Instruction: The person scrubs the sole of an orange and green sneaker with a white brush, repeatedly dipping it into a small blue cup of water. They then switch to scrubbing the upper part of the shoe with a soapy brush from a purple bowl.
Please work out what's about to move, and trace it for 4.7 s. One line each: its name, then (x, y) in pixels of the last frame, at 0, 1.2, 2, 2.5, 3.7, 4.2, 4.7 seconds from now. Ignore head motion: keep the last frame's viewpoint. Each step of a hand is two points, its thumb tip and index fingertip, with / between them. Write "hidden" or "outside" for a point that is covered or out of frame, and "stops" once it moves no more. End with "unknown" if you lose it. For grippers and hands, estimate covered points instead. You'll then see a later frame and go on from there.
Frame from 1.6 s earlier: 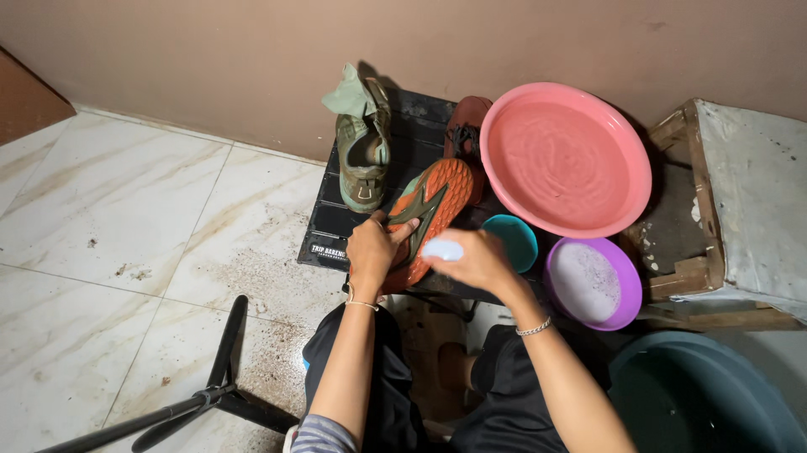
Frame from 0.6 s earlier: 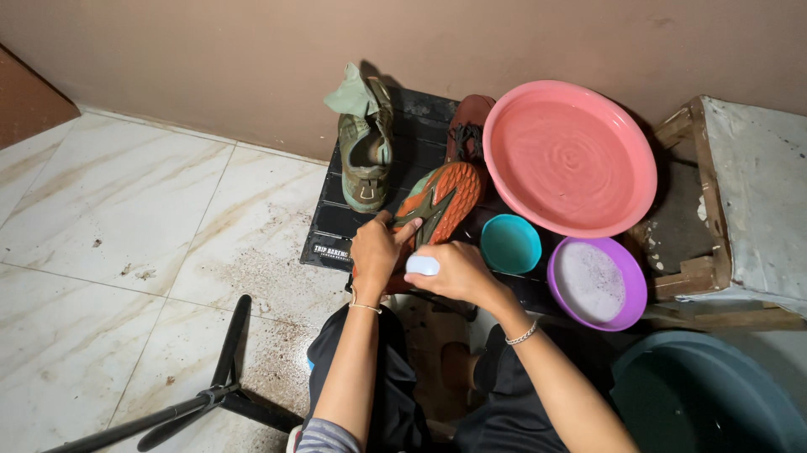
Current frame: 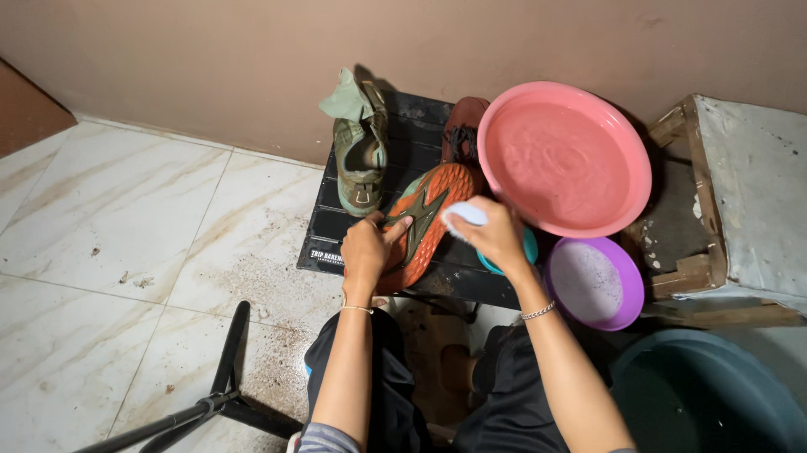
green sneaker with orange sole: (419, 226) (404, 234) (400, 232) (398, 234) (393, 229) (395, 226) (402, 232)
white scrub brush: (464, 216) (436, 218) (442, 218) (479, 182) (468, 220) (498, 240) (500, 207)
left hand: (412, 221)/(390, 222) (429, 272)/(402, 205) (414, 271)/(408, 202) (412, 271)/(411, 202) (406, 266)/(399, 197) (407, 265)/(399, 194) (410, 275)/(410, 203)
right hand: (448, 216)/(461, 210) (421, 224)/(432, 208) (422, 222)/(435, 210) (465, 175)/(479, 172) (448, 220)/(461, 218) (486, 249)/(501, 243) (486, 195)/(493, 189)

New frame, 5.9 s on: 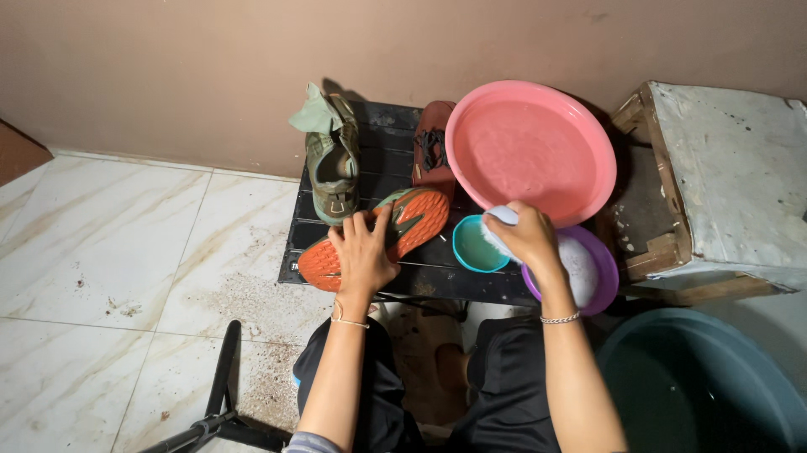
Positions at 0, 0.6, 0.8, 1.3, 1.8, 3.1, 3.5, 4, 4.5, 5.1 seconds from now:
green sneaker with orange sole: (375, 238) (377, 237) (377, 238) (377, 239) (380, 237) (377, 237) (377, 247) (380, 249) (413, 245) (423, 248)
white scrub brush: (501, 229) (523, 265) (516, 260) (502, 251) (467, 222) (460, 147) (419, 143) (403, 153) (567, 239) (508, 225)
small blue cup: (480, 244) (480, 244) (480, 244) (475, 245) (429, 234) (413, 155) (389, 143) (392, 159) stops
left hand: (388, 268)/(388, 205) (384, 257)/(353, 222) (383, 252)/(360, 228) (384, 246)/(359, 225) (390, 238)/(365, 219) (384, 244)/(352, 232) (387, 245)/(359, 228) (386, 247)/(358, 233) (399, 256)/(377, 231) (408, 243)/(388, 230)
right hand: (483, 218)/(498, 217) (507, 251)/(513, 223) (485, 271)/(484, 269) (466, 278)/(468, 267) (439, 258)/(435, 252) (427, 188)/(424, 182) (396, 168)/(392, 166) (397, 175)/(399, 177) (558, 236)/(585, 229) (495, 233)/(518, 217)

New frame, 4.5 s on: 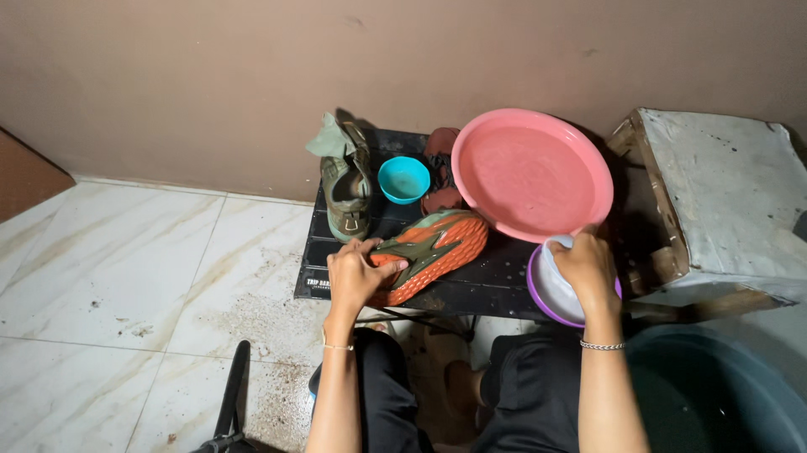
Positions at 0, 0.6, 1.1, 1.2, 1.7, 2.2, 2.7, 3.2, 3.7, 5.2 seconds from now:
white scrub brush: (561, 245) (504, 234) (419, 275) (448, 258) (417, 269) (407, 275) (450, 258) (468, 236) (425, 257) (454, 236)
left hand: (403, 268)/(381, 245) (411, 255)/(391, 244) (409, 249)/(394, 246) (407, 251)/(393, 246) (394, 249)/(386, 248) (393, 251)/(382, 255) (399, 260)/(379, 254) (413, 286)/(393, 262) stops
right hand: (552, 243)/(578, 236) (492, 241)/(513, 226) (410, 282)/(418, 266) (440, 263)/(452, 249) (411, 276)/(416, 261) (404, 284)/(408, 266) (440, 264)/(450, 252) (456, 239)/(469, 233) (409, 264)/(417, 253) (443, 240)/(461, 236)

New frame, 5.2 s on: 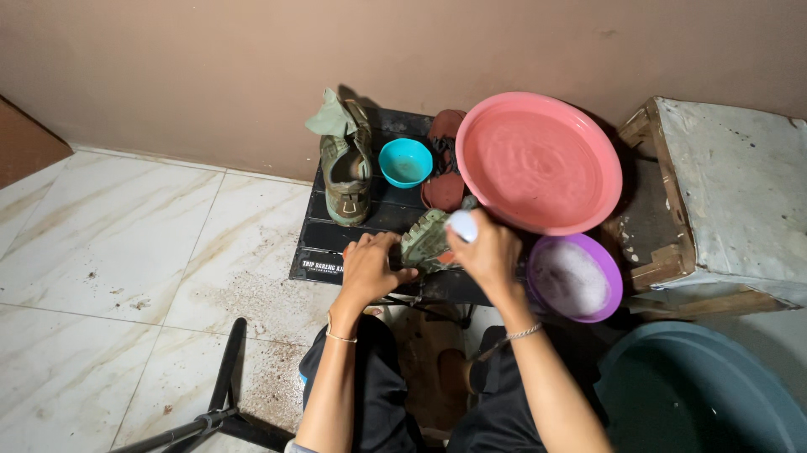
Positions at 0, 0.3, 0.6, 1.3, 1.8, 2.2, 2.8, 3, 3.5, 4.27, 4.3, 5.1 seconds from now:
green sneaker with orange sole: (419, 247) (417, 244) (396, 234) (438, 243) (431, 238) (432, 235) (426, 236) (419, 237) (443, 240) (432, 235) stops
white scrub brush: (462, 226) (452, 228) (443, 237) (443, 264) (453, 245) (443, 251) (468, 242) (554, 240) (528, 242) (427, 273) (424, 279) (414, 259)
left hand: (414, 276)/(400, 243) (408, 268)/(398, 240) (384, 260)/(374, 239) (428, 252)/(429, 254) (423, 240)/(422, 244) (417, 234)/(420, 236) (410, 235)/(416, 235) (404, 242)/(406, 243) (441, 255)/(440, 261) (402, 268)/(391, 279) (403, 267)/(391, 277) (374, 260)/(372, 255)
right hand: (451, 230)/(469, 227) (438, 231)/(454, 226) (429, 237)/(442, 235) (429, 276)/(441, 268) (442, 251)/(454, 242) (430, 260)/(437, 254) (454, 250)/(465, 245) (532, 243)/(554, 247) (513, 243)/(525, 236) (420, 283)/(430, 273) (412, 289)/(422, 278) (402, 264)/(418, 261)

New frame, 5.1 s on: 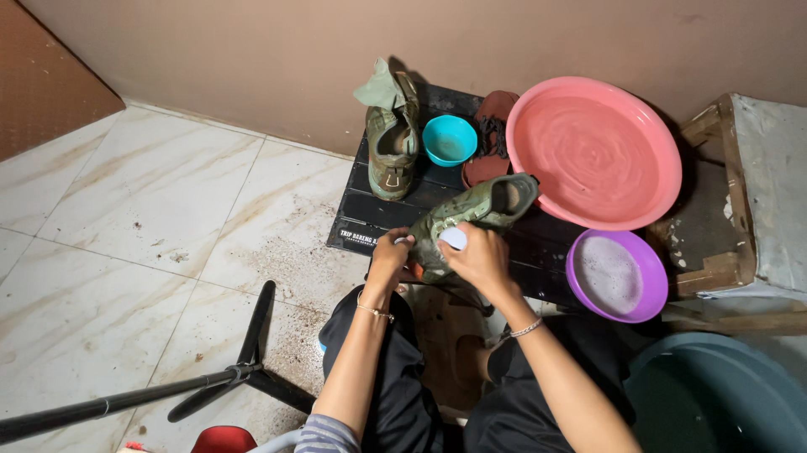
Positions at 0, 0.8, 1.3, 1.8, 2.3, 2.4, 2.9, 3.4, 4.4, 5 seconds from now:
green sneaker with orange sole: (467, 221) (464, 211) (474, 203) (463, 209) (492, 210) (493, 206) (489, 210) (495, 210) stops
white scrub brush: (453, 239) (484, 243) (596, 252) (567, 231) (555, 237) (545, 245) (581, 224) (542, 231) (568, 224) (546, 250)
left hand: (410, 237)/(407, 231) (430, 237)/(398, 209) (445, 228)/(423, 183) (451, 223)/(445, 201) (531, 237)/(516, 184) (527, 242)/(511, 182) (508, 230)/(500, 185) (521, 236)/(514, 186) (511, 248)/(512, 174) (516, 243)/(522, 178)
right hand: (440, 242)/(456, 241) (474, 218)/(487, 233) (579, 261)/(597, 254) (554, 229)/(570, 222) (533, 233)/(550, 232) (518, 245)/(539, 243) (560, 225)/(573, 228) (520, 253)/(543, 251) (549, 234)/(570, 234) (517, 262)/(538, 264)

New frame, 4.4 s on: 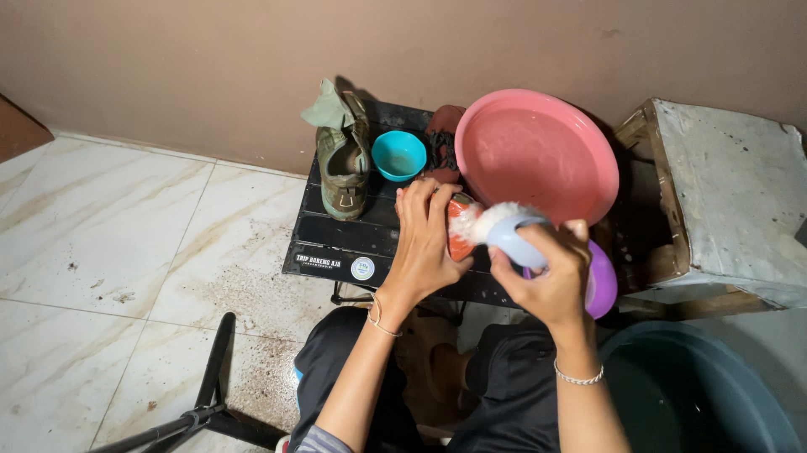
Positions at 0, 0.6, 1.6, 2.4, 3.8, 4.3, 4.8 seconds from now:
green sneaker with orange sole: (448, 223) (449, 219) (457, 236) (456, 232) (451, 222) (445, 221) (454, 223)
white scrub brush: (512, 234) (494, 261) (542, 257) (561, 253) (509, 262) (526, 249) (504, 227)
left hand: (465, 259)/(457, 187) (469, 254)/(467, 191) (480, 274)/(502, 216) (464, 264)/(490, 204) (482, 247)/(479, 196) (482, 247)/(464, 186) (483, 264)/(459, 193)
right hand: (496, 245)/(515, 243) (468, 276)/(487, 275) (520, 264)/(536, 267) (537, 253)/(553, 258) (486, 261)/(504, 271) (506, 246)/(519, 259) (469, 236)/(482, 216)

